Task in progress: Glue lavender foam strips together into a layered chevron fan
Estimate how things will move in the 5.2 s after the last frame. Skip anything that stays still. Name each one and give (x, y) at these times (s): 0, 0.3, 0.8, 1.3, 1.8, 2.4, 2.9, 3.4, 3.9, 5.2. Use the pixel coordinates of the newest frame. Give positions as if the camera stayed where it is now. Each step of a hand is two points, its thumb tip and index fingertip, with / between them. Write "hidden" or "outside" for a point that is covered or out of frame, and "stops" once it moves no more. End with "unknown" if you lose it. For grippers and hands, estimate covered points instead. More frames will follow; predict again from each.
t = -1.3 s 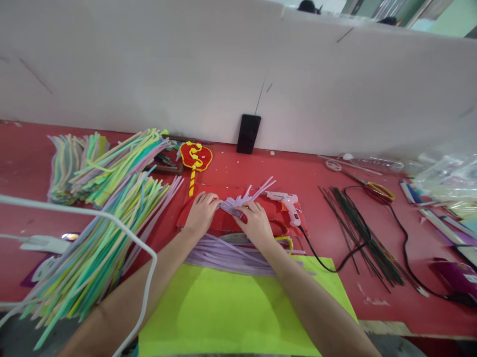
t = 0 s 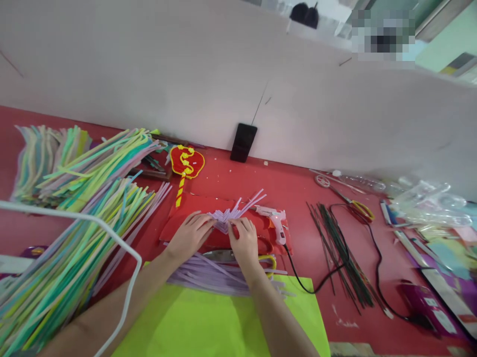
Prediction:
left hand: (211, 230)/(218, 222) (216, 238)/(224, 228) (218, 237)/(224, 228) (212, 246)/(218, 234) (209, 241)/(215, 229) (212, 238)/(217, 230) (212, 238)/(217, 230) (214, 243)/(218, 235) (215, 240)/(221, 230) (214, 242)/(224, 231)
right hand: (230, 225)/(227, 223) (237, 228)/(232, 224) (243, 229)/(238, 225) (238, 232)/(233, 229) (234, 233)/(230, 230) (236, 234)/(232, 230) (233, 236)/(229, 234) stops

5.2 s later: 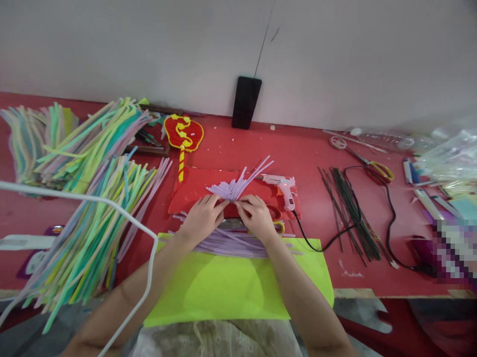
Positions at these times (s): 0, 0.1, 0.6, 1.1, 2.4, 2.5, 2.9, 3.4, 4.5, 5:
left hand: (221, 212)/(230, 202) (221, 212)/(230, 202) (214, 203)/(220, 195) (222, 210)/(229, 202) (222, 211)/(229, 202) (222, 211)/(230, 202) (222, 211)/(230, 202) (210, 199)/(214, 195) (230, 217)/(234, 204) (227, 213)/(232, 203)
right hand: (238, 206)/(233, 205) (238, 206)/(232, 205) (240, 205)/(233, 204) (238, 206)/(231, 202) (238, 206)/(233, 205) (238, 205)/(233, 206) (238, 205)/(233, 205) (249, 199)/(244, 198) (288, 196)/(291, 192) (296, 198)/(302, 189)

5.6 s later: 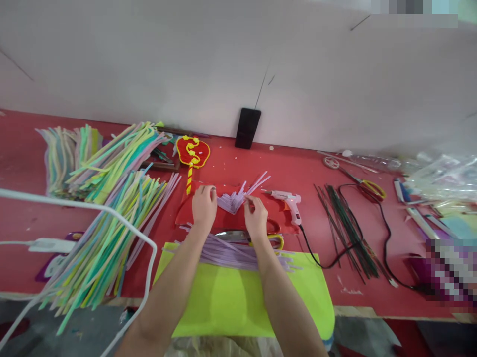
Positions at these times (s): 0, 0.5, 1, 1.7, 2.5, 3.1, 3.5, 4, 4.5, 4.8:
lavender chevron fan: (233, 202) (235, 201) (235, 203) (234, 201) (242, 196) (235, 198) (236, 201) stops
left hand: (214, 189)/(217, 186) (223, 199)/(224, 194) (220, 198)/(222, 197) (220, 195)/(223, 194) (222, 188)/(217, 178) (232, 194)/(230, 193) (237, 197)/(233, 195) (236, 195)/(233, 193) (230, 192)/(231, 193) (232, 192)/(231, 192)

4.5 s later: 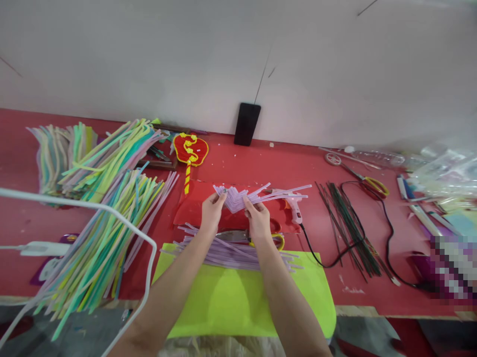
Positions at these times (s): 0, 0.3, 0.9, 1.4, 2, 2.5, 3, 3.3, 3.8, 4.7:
lavender chevron fan: (236, 200) (237, 200) (237, 201) (237, 201) (235, 203) (235, 202) (239, 201) (229, 193) (230, 195) (232, 198)
left hand: (228, 192)/(229, 193) (229, 192)/(229, 191) (232, 193)/(230, 190) (233, 195)/(230, 191) (230, 193)/(227, 193) (230, 192)/(228, 191) (233, 195)/(229, 192) (223, 190)/(219, 187) (222, 194)/(219, 191) (223, 198)/(221, 183)
right hand: (244, 199)/(246, 202) (247, 198)/(248, 201) (246, 198)/(246, 201) (247, 198)/(246, 201) (243, 199)/(244, 201) (244, 198)/(244, 200) (256, 195)/(255, 203) (272, 192)/(268, 191) (275, 192)/(271, 191) (293, 192)/(283, 203)

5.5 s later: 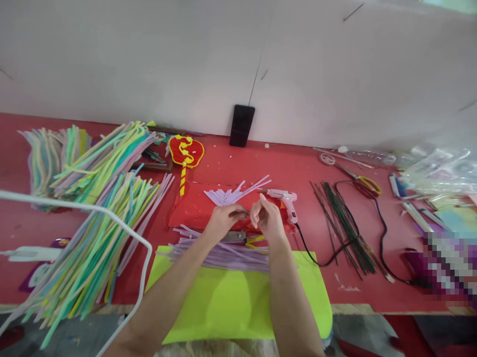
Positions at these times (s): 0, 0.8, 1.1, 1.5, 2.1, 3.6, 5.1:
left hand: (245, 215)/(248, 213) (242, 204)/(240, 217) (241, 204)/(234, 214) (237, 203)/(234, 212) (223, 199)/(221, 198) (196, 186)/(199, 190) (163, 183)/(158, 179)
right hand: (262, 196)/(256, 216) (257, 195)/(241, 213) (248, 198)/(239, 222) (245, 198)/(236, 221) (230, 199)/(226, 217) (189, 164)/(193, 168) (218, 248)/(219, 245)

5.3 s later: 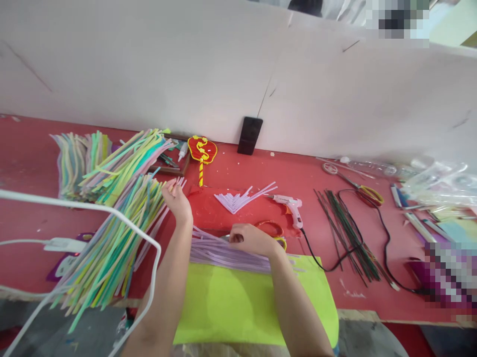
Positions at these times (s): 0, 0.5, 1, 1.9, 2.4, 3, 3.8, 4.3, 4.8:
single lavender strip: hidden (254, 207) (247, 209) (245, 218) (240, 217) (234, 229) stops
left hand: (178, 185)/(174, 181) (217, 187)/(221, 189) (223, 192)/(223, 192) (209, 190)/(212, 183) (236, 215)/(239, 217) (231, 214)/(233, 210) (221, 201)/(222, 200) (226, 207)/(224, 207) (214, 197)/(210, 192)
right hand: (233, 244)/(232, 245) (254, 206)/(256, 213) (248, 209)/(249, 214) (242, 216)/(242, 218) (247, 214)/(246, 215) (243, 211)/(235, 208) (247, 210)/(240, 207) (242, 212)/(235, 209) (246, 211)/(239, 207)

